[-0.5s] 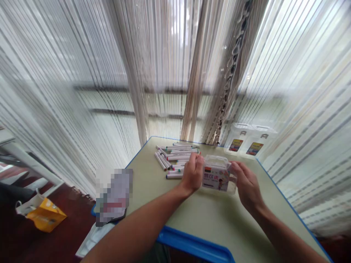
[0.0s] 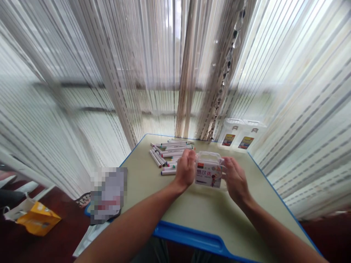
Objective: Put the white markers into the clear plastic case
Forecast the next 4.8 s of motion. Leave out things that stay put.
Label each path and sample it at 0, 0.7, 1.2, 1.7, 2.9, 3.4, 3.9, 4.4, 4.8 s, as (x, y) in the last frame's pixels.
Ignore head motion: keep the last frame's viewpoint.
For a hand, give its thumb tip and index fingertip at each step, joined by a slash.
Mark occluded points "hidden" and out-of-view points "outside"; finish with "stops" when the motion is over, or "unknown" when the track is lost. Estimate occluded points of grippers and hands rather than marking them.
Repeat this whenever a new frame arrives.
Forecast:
clear plastic marker case: (209, 171) (208, 170) (214, 166) (209, 152) (215, 173) (215, 172) (217, 169) (214, 168) (217, 171)
left hand: (192, 151)/(194, 160) (193, 152)/(196, 159) (191, 152)/(196, 151) (218, 173)/(206, 150) (195, 157)/(201, 161) (197, 156)/(201, 158) (199, 150)/(207, 156) (209, 158)/(208, 162) (221, 170)/(214, 175)
right hand: (225, 158)/(220, 163) (226, 158)/(223, 165) (226, 168)/(228, 162) (210, 176)/(210, 160) (237, 170)/(229, 164) (237, 158)/(229, 161) (232, 153)/(225, 158) (227, 156)/(225, 153) (217, 168)/(218, 172)

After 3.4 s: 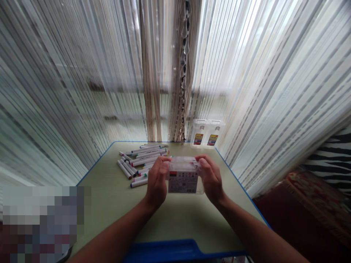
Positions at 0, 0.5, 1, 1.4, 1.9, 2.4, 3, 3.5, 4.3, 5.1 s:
clear plastic marker case: (184, 176) (186, 173) (183, 172) (185, 175) (186, 166) (185, 162) (182, 167) (189, 202) (199, 169) (189, 205)
left hand: (166, 163)/(171, 164) (166, 156)/(176, 161) (177, 163)/(176, 167) (188, 173)/(183, 180) (166, 160)/(165, 164) (155, 157)/(155, 162) (149, 154)/(147, 159) (160, 161)/(156, 166) (179, 170)/(177, 160) (175, 203)/(175, 185)
right hand: (202, 158)/(196, 162) (198, 154)/(194, 159) (194, 158)/(194, 154) (184, 172)/(187, 176) (206, 154)/(209, 161) (216, 151)/(217, 157) (204, 151)/(201, 154) (200, 162)/(189, 164) (216, 158)/(219, 152) (216, 191)/(218, 178)

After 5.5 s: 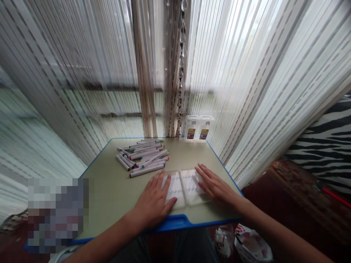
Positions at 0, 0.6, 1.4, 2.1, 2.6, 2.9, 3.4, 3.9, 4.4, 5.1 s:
white marker: (122, 162) (122, 162) (117, 167) (114, 170) (156, 150) (171, 147) (174, 147) (174, 147) stops
left hand: (175, 198)/(171, 177) (173, 196)/(167, 173) (136, 154)/(140, 153) (124, 157)/(121, 154) (153, 142)/(154, 143) (168, 147)/(165, 146) (161, 148)/(165, 147) (164, 151)/(166, 147) (166, 156)/(167, 150) (166, 151)/(166, 153)
right hand: (201, 183)/(195, 170) (198, 187)/(196, 169) (189, 154)/(187, 152) (192, 145)/(190, 145) (189, 144)/(186, 146) (181, 153)/(175, 149) (186, 145)/(183, 146) stops

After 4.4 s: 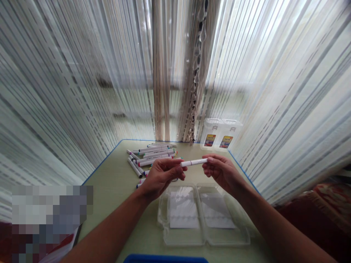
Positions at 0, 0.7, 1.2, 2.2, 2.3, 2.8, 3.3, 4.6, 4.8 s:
white marker: (194, 162) (194, 163) (193, 163) (192, 166) (192, 167) (194, 169) (196, 176) (190, 168) (189, 166)
left hand: (183, 171)/(184, 162) (182, 164)/(181, 165) (184, 166)/(184, 163) (186, 169)/(186, 166) (187, 169)/(186, 166) (188, 171)/(188, 169) (195, 180)/(194, 176) (185, 166)/(186, 165) (182, 164)/(183, 163)
right hand: (208, 159)/(203, 158) (208, 159)/(205, 158) (208, 159)/(204, 158) (204, 165)/(203, 166) (204, 166)/(203, 166) (197, 173)/(197, 169) (193, 180)/(197, 178) (200, 169)/(194, 166) (201, 171)/(195, 165)

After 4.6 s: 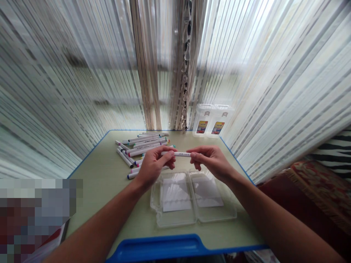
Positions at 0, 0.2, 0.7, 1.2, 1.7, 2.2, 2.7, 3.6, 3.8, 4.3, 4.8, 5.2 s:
white marker: (180, 154) (179, 152) (178, 152) (179, 151) (183, 148) (184, 147) (185, 148) (184, 155) (187, 158) (188, 162) (184, 154) (181, 151)
left hand: (176, 153)/(177, 152) (172, 151)/(174, 151) (171, 150)/(172, 150) (169, 148)/(172, 150) (172, 151)/(175, 147) (172, 152)/(176, 144) (171, 154)/(177, 147) (178, 156)/(174, 156) (181, 160)/(178, 159) (185, 167)/(185, 164) (174, 155)/(177, 153) (168, 150)/(171, 147)
right hand: (191, 155)/(185, 153) (191, 157)/(186, 151) (195, 152)/(187, 150) (193, 157)/(188, 149) (198, 146)/(196, 145) (201, 143)/(199, 143) (201, 143)/(199, 143) (189, 158)/(193, 156) (187, 161)/(190, 160) (183, 167)/(190, 165) (189, 157)/(186, 155) (194, 152)/(188, 148)

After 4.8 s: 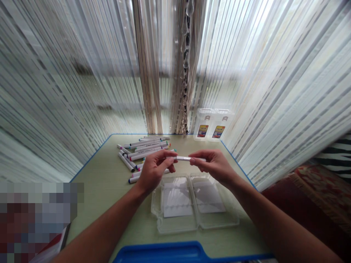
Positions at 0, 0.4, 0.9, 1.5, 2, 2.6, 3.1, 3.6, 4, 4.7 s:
white marker: (185, 159) (182, 155) (182, 153) (186, 151) (187, 152) (189, 152) (185, 155) (188, 162) (189, 167) (184, 159)
left hand: (175, 159)/(178, 157) (169, 154)/(173, 152) (166, 151)/(171, 149) (169, 157)/(176, 149) (173, 157)/(178, 152) (174, 158)/(179, 154) (177, 158)/(176, 155) (183, 165)/(182, 162) (186, 169)/(189, 166) (176, 157)/(179, 159)
right hand: (190, 161)/(187, 160) (195, 156)/(189, 152) (202, 150)/(192, 149) (203, 145)/(197, 147) (202, 146)/(197, 148) (203, 146)/(198, 147) (200, 150)/(198, 151) (188, 166)/(192, 164) (186, 169)/(190, 170) (190, 161)/(185, 161)

